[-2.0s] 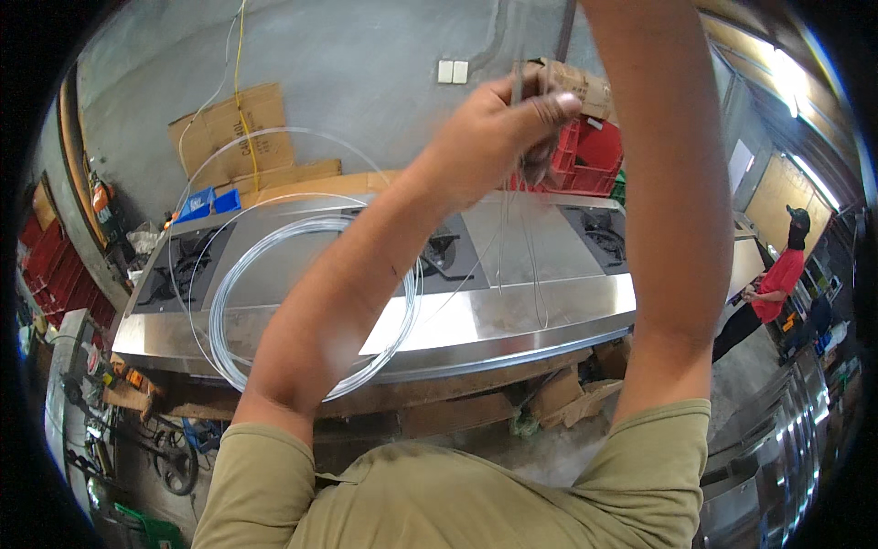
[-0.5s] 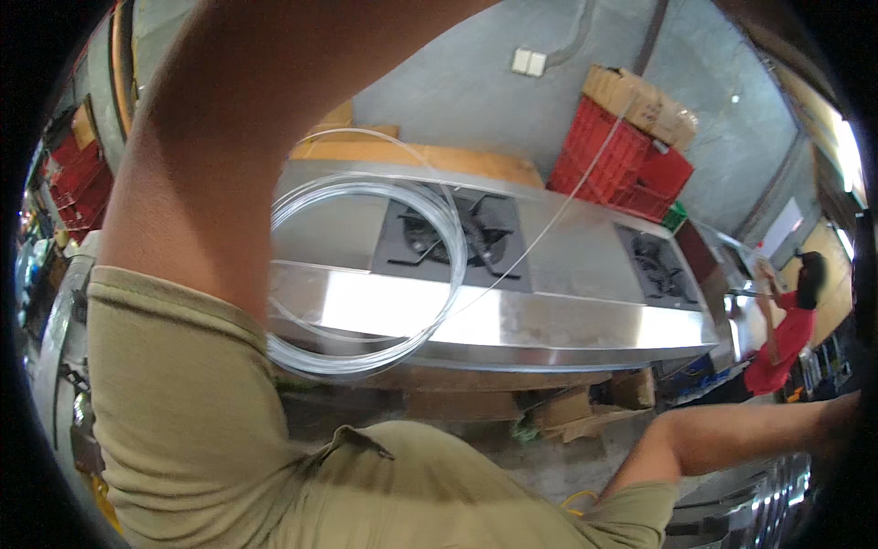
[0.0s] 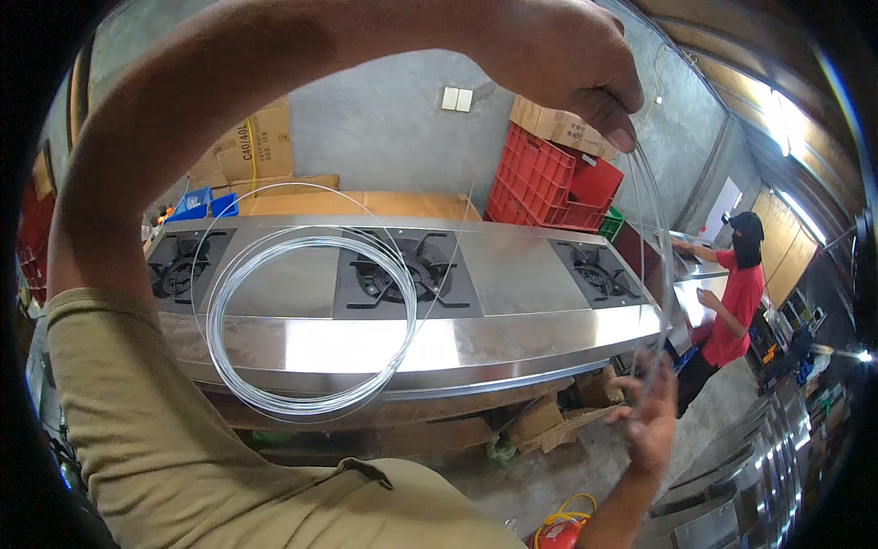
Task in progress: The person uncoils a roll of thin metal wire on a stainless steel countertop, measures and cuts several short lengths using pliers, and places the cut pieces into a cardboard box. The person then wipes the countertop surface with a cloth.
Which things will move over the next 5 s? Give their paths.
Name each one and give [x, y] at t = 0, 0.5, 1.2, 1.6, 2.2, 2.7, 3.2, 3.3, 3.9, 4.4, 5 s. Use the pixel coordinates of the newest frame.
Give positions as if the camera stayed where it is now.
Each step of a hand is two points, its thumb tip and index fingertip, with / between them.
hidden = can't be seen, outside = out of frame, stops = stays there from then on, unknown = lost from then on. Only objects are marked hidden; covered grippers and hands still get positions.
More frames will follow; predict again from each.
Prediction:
bundle of folded wire lengths: [656, 226] [476, 145] [370, 135] [340, 128] [288, 140] [302, 143] [244, 204] [237, 202] [330, 245] [322, 280] [241, 236]
left hand: [619, 143]/[582, 107] [443, 56]/[425, 22] [260, 80]/[261, 61] [248, 100]/[237, 88] [215, 104]/[206, 104] [220, 152]/[204, 149] [176, 218]/[168, 216] [176, 229]/[168, 219] [99, 324]/[99, 325] [121, 367]/[116, 370] [181, 330]/[187, 299]
right hand: [629, 426]/[651, 354] [444, 309]/[437, 310] [430, 264]/[434, 271] [425, 246]/[434, 255] [400, 250]/[415, 261] [419, 194]/[423, 184] [362, 210]/[370, 207] [353, 216]/[360, 211] [388, 248]/[390, 238] [365, 288]/[368, 240] [200, 315]/[233, 268]

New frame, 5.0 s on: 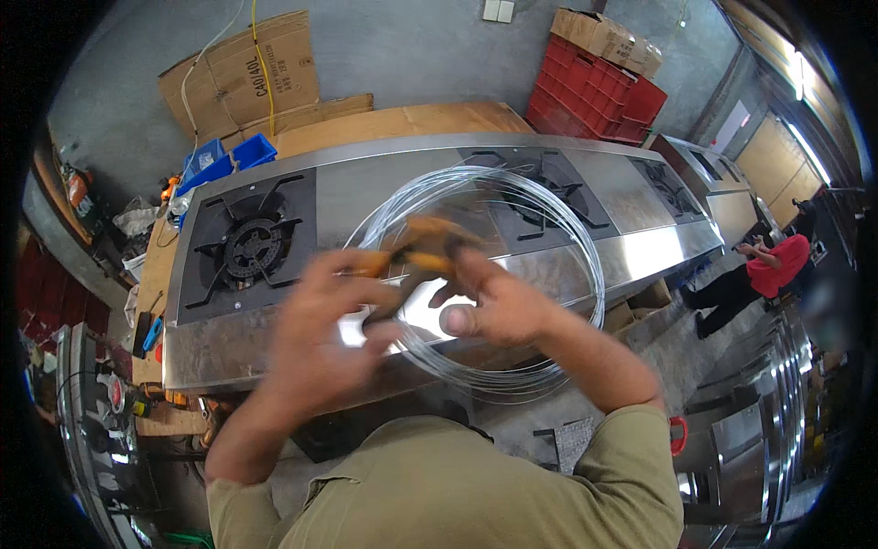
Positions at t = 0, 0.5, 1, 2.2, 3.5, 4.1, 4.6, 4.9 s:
bundle of folded wire lengths: [473, 178] [446, 177] [446, 129] [445, 208] [461, 209] [318, 116] [316, 342] [336, 344]
orange and black long-nose pliers: [409, 258] [647, 313] [630, 311] [556, 275] [555, 254] [561, 249] [633, 329] [595, 328]
left hand: [388, 340]/[371, 288] [436, 200]/[419, 173] [473, 140]/[448, 129] [442, 221]/[485, 193] [458, 226]/[498, 192] [347, 141]/[333, 125] [345, 341]/[313, 349] [373, 335]/[323, 339]
right hand: [449, 309]/[429, 223] [638, 322]/[642, 278] [630, 328]/[619, 276] [564, 329]/[530, 300] [553, 299]/[533, 269] [582, 290]/[535, 254] [637, 316]/[624, 305] [595, 309]/[587, 302]

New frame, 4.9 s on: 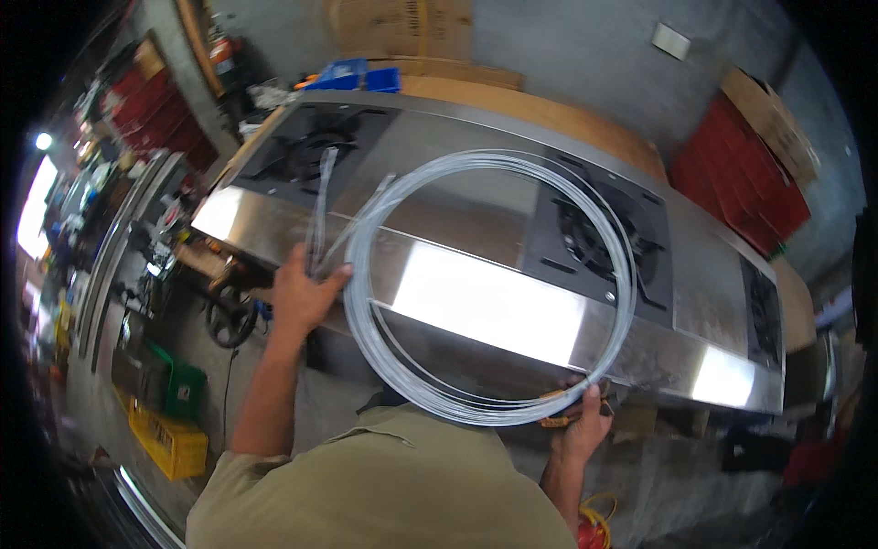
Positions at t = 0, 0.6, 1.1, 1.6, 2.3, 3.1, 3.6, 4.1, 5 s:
coil of silver wire: [490, 288] [488, 292] outside outside [728, 445] [675, 435] [675, 435] [675, 435] hidden
bundle of folded wire lengths: [317, 258] [357, 261] [468, 409] [528, 410] [465, 405] [521, 435] [429, 428] [388, 440] [406, 454]
orange and black long-nose pliers: [576, 409] [565, 414] outside outside [724, 483] [601, 469] [536, 467] [519, 481] [508, 494]
left hand: [350, 268]/[315, 250] [377, 284]/[348, 250] [469, 433]/[488, 387] [527, 425]/[531, 399] [475, 412]/[461, 408] [529, 442]/[512, 438] [440, 439]/[437, 424] [395, 454]/[395, 433] [408, 472]/[412, 452]

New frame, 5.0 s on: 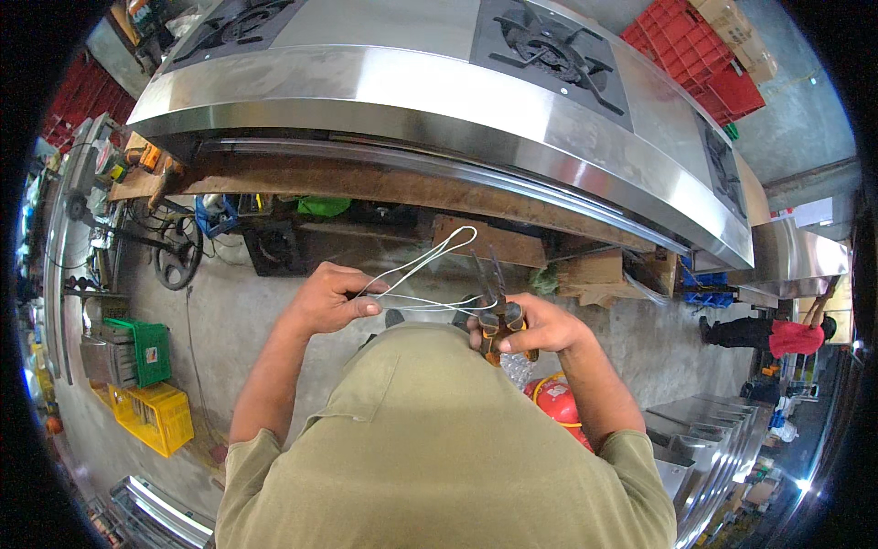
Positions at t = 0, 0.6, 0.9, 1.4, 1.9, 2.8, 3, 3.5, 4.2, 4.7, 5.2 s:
bundle of folded wire lengths: [373, 291] [388, 276] [339, 271] [313, 289] [334, 320] [351, 350] [340, 344] [333, 341] [329, 324] [285, 270] [150, 248]
orange and black long-nose pliers: [499, 316] [505, 308] [497, 308] [506, 289] [503, 287] [501, 326] [494, 310] [483, 315] [489, 317] [508, 299] [417, 289]
left hand: [380, 312]/[380, 290] [389, 288]/[389, 273] [337, 286]/[336, 267] [316, 315]/[317, 284] [335, 344]/[343, 318] [343, 376]/[348, 347] [334, 370]/[343, 341] [331, 360]/[338, 338] [326, 339]/[324, 327] [274, 274]/[288, 282] [61, 261]/[87, 215]
right hand: [502, 352]/[474, 328] [495, 335]/[486, 312] [505, 347]/[497, 334] [520, 334]/[508, 311] [516, 335]/[493, 304] [526, 372]/[471, 348] [513, 368]/[457, 328] [509, 378]/[449, 339] [509, 349]/[477, 340] [526, 326]/[494, 314] [439, 322]/[427, 295]

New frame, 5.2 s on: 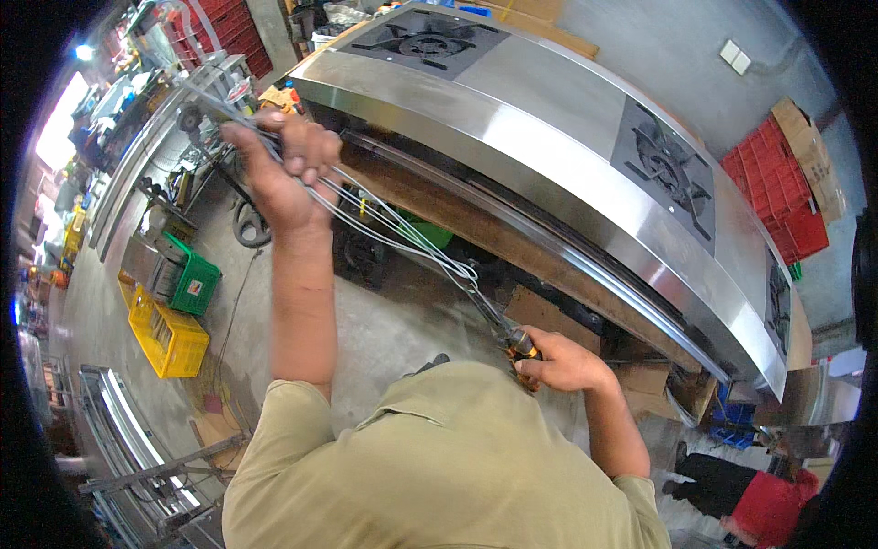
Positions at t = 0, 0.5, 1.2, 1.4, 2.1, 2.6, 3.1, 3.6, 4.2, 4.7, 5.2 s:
bundle of folded wire lengths: [327, 189] [323, 190] [338, 210] [341, 209] [367, 221] [377, 220] [329, 200] [325, 195] [333, 192] [331, 202] [326, 208]
orange and black long-nose pliers: [509, 335] [536, 325] [525, 338] [527, 337] [509, 351] [521, 338] [511, 343] [511, 329] [523, 326] [521, 314] [514, 315]
left hand: [221, 140]/[278, 123] [187, 137]/[224, 113] [249, 144]/[281, 144] [253, 142]/[285, 144] [316, 148]/[345, 148] [316, 144]/[343, 141] [252, 135]/[285, 134] [228, 156]/[261, 142] [224, 158]/[264, 148] [215, 164]/[247, 154] [208, 163]/[236, 159]
right hand: [518, 368]/[513, 343] [539, 353]/[531, 314] [534, 367]/[519, 324] [533, 366]/[521, 328] [507, 387]/[487, 347] [516, 374]/[494, 343] [520, 369]/[516, 344] [508, 365]/[493, 336] [521, 369]/[495, 323] [524, 359]/[488, 312] [511, 367]/[479, 314]

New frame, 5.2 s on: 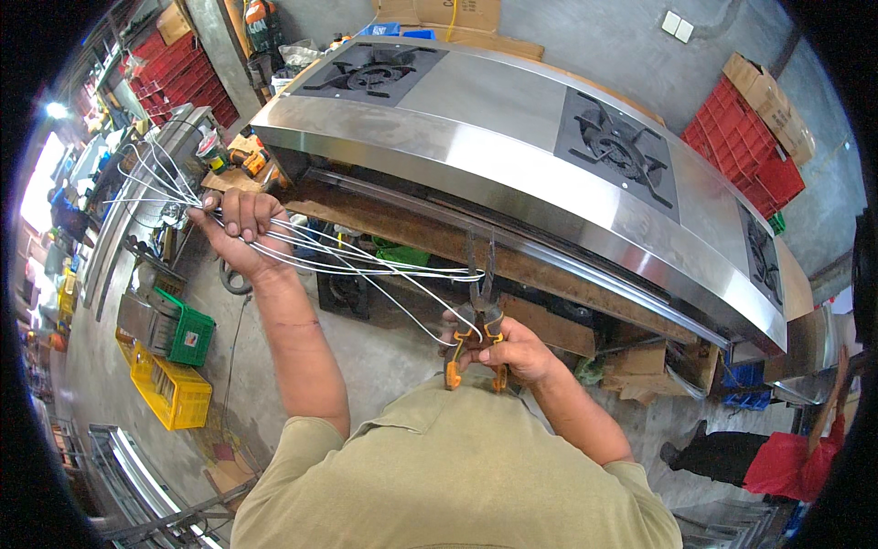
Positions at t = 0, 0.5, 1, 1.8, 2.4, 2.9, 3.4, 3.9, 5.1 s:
bundle of folded wire lengths: [291, 239] [296, 242] [296, 250] [300, 232] [282, 212] [202, 288] [184, 426] [261, 436] [225, 155]
orange and black long-nose pliers: [479, 313] [485, 326] [480, 338] [482, 331] [460, 302] [418, 319] [361, 295] [284, 211] hidden
left hand: [186, 211]/[208, 205] [199, 203]/[219, 211] [198, 209]/[223, 216] [213, 180]/[232, 190] [190, 161]/[211, 168] [140, 262]/[175, 262] [181, 420]/[189, 421] [255, 430]/[268, 439] [226, 167]/[233, 173]
right hand: [482, 363]/[447, 318] [491, 372]/[452, 329] [486, 385]/[450, 334] [482, 381]/[451, 355] [473, 345]/[445, 332] [433, 333]/[416, 329] [360, 292]/[353, 292] [281, 212]/[282, 210] [262, 106]/[262, 111]

